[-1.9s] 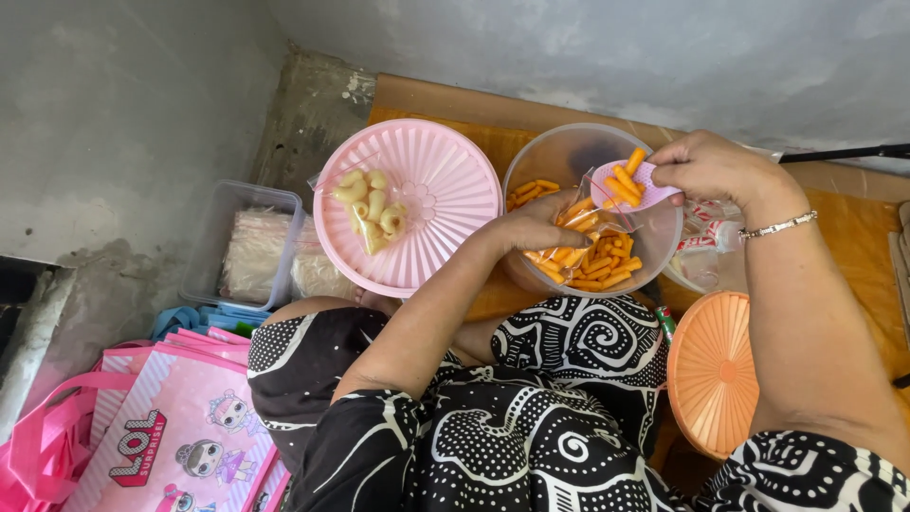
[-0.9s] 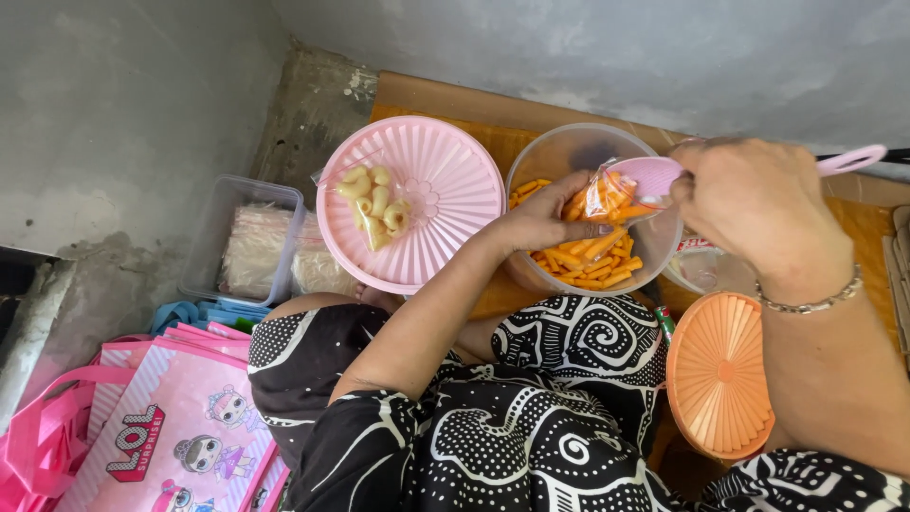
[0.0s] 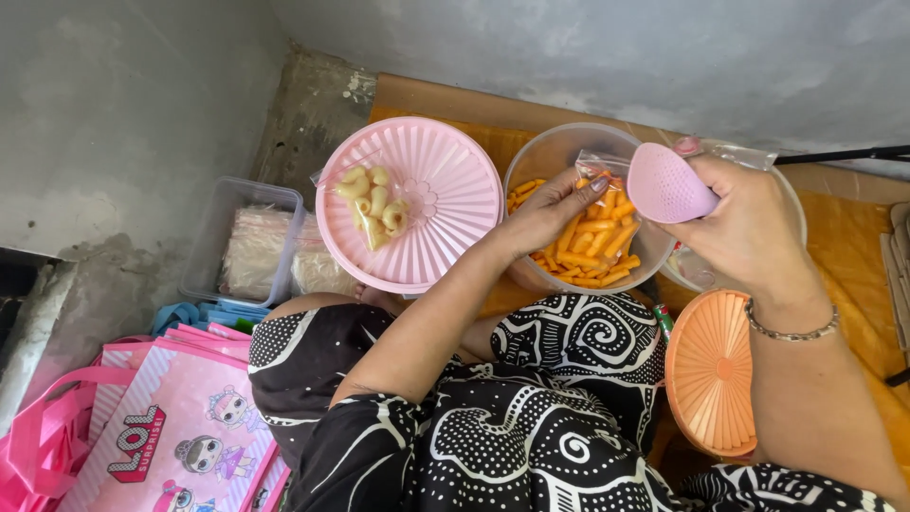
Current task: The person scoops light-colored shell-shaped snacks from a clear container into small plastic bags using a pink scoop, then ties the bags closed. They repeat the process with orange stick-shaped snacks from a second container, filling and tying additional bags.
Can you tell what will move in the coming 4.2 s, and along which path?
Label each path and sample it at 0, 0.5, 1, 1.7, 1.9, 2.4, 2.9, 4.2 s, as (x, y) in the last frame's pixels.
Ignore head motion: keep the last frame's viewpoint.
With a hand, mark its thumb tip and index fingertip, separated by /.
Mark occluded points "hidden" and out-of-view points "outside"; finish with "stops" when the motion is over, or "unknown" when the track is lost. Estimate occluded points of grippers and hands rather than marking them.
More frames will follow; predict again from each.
pink plastic scoop: (671, 186) (645, 200) (632, 191) (641, 199) (645, 202) (631, 207) (639, 210) (598, 231)
small zip bag of orange stick snacks: (597, 222) (594, 236) (601, 240) (593, 239) (587, 238) (575, 254) (580, 256) (560, 264)
left hand: (601, 185)/(620, 182) (600, 197)/(616, 185) (619, 223)/(622, 201) (596, 216)/(616, 179) (595, 209)/(611, 201) (590, 225)/(607, 204) (575, 244)/(600, 218) (569, 218)/(589, 200)
right hand: (646, 214)/(659, 168) (663, 227)/(653, 200) (627, 207)/(622, 193) (632, 206)/(630, 197) (627, 209)/(631, 194) (621, 215)/(622, 209) (625, 216)/(628, 207) (604, 241)/(574, 202)

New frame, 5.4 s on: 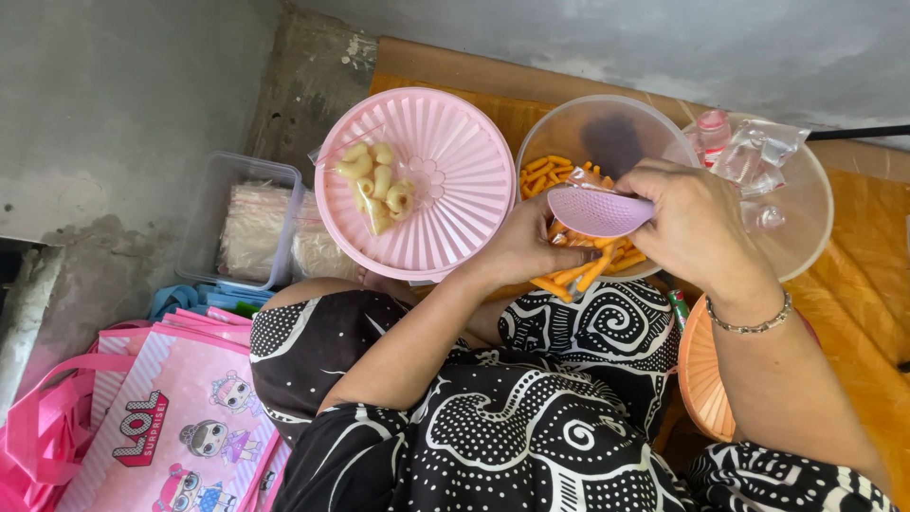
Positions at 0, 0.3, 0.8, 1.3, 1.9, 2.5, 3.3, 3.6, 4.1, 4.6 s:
pink plastic scoop: (601, 212) (594, 220) (617, 213) (616, 218) (627, 172) (584, 191) (580, 212) (577, 223) (583, 220) (585, 212)
small zip bag of orange stick snacks: (580, 250) (575, 256) (579, 243) (580, 247) (556, 224) (512, 179) (517, 181) stops
left hand: (593, 257)/(594, 194) (588, 263)/(595, 190) (599, 255)/(599, 194) (602, 253)/(606, 199) (575, 226)/(577, 189) (528, 184)/(522, 143) (537, 188)/(528, 146) (543, 189)/(534, 147) (541, 185)/(531, 144) (546, 188)/(538, 148)
right hand: (634, 216)/(618, 201) (623, 222)/(610, 207) (632, 229)/(633, 217) (631, 232)/(622, 217) (651, 183)/(649, 167) (600, 195)/(589, 178) (588, 209)/(576, 200) (584, 218)/(574, 208) (591, 212)/(579, 203) (594, 205)/(580, 193)

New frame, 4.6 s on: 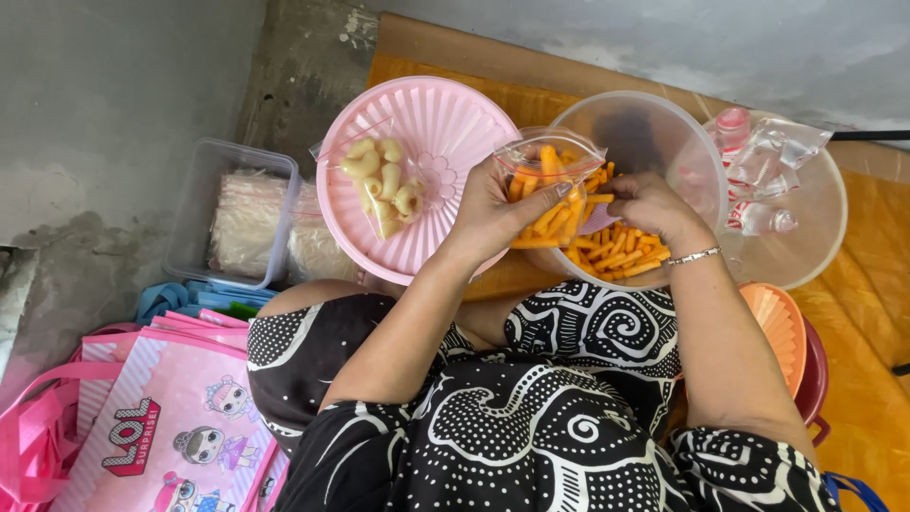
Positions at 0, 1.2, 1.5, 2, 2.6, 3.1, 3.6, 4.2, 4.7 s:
pink plastic scoop: (599, 213) (713, 119) (692, 137) (693, 134) (711, 111) (679, 127) (699, 109) (815, 88) (692, 139)
small zip bag of orange stick snacks: (549, 191) (622, 196) (621, 199) (621, 197) (620, 189) (613, 190) (611, 198) (606, 195) (606, 184)
left hand: (576, 199)/(568, 156) (649, 220)/(636, 167) (656, 217)/(644, 172) (657, 194)/(652, 158) (649, 170)/(652, 147) (641, 175)/(646, 158) (637, 188)/(650, 157) (632, 177)/(635, 171) (629, 172)/(632, 166)
right hand: (610, 208)/(594, 193) (751, 131)/(733, 106) (733, 141)/(713, 120) (735, 139)/(714, 115) (749, 127)/(742, 97) (650, 154)/(664, 132) (656, 121)/(694, 136) (743, 101)/(767, 137) (662, 154)/(672, 138)

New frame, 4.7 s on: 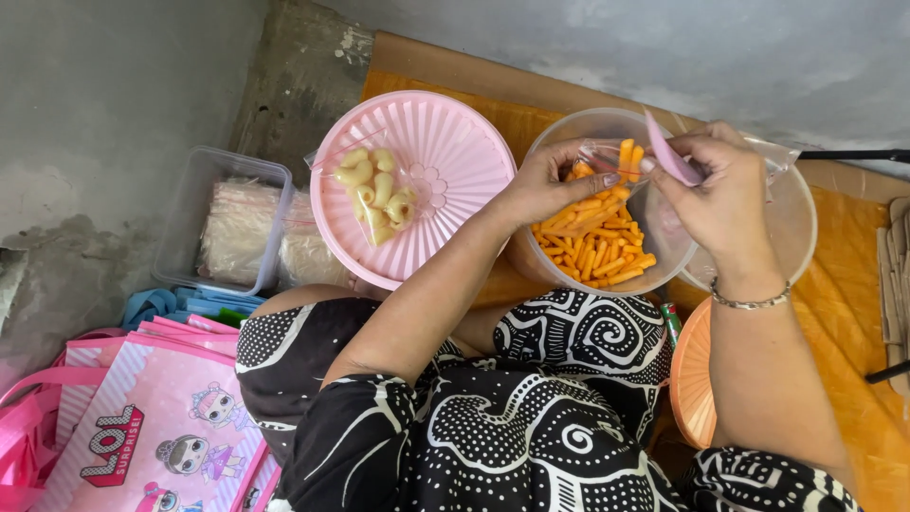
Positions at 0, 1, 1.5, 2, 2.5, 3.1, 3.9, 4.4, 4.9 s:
pink plastic scoop: (671, 151) (665, 151) (754, 226) (787, 346) (830, 464) (753, 458) (685, 460) (674, 453) (676, 435)
small zip bag of orange stick snacks: (591, 192) (590, 201) (639, 248) (639, 346) (666, 454) (657, 464) (623, 469) (612, 462) (600, 443)
left hand: (613, 181)/(615, 175) (604, 161)/(619, 158) (654, 233)/(671, 219) (654, 335)/(660, 326) (674, 447)/(681, 427) (669, 458)/(665, 458) (640, 446)/(636, 449) (633, 441)/(625, 446) (624, 440)/(623, 422)
right hand: (644, 165)/(653, 150) (642, 171)/(668, 135) (698, 231)/(712, 213) (703, 334)/(729, 314) (739, 455)/(738, 409) (673, 461)/(687, 427) (641, 457)/(648, 451) (630, 448)/(637, 448) (629, 426)/(637, 435)

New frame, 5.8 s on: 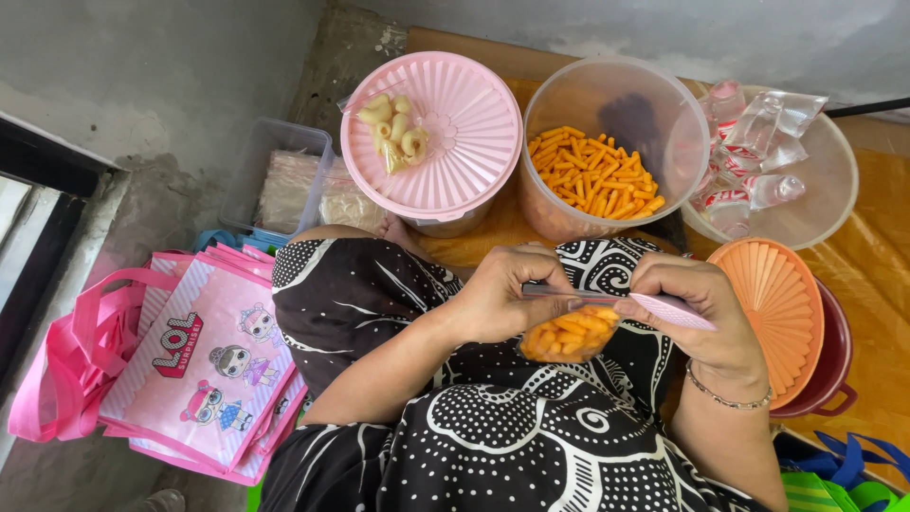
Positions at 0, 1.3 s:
left hand: (578, 303)/(571, 304) (558, 314)/(571, 312)

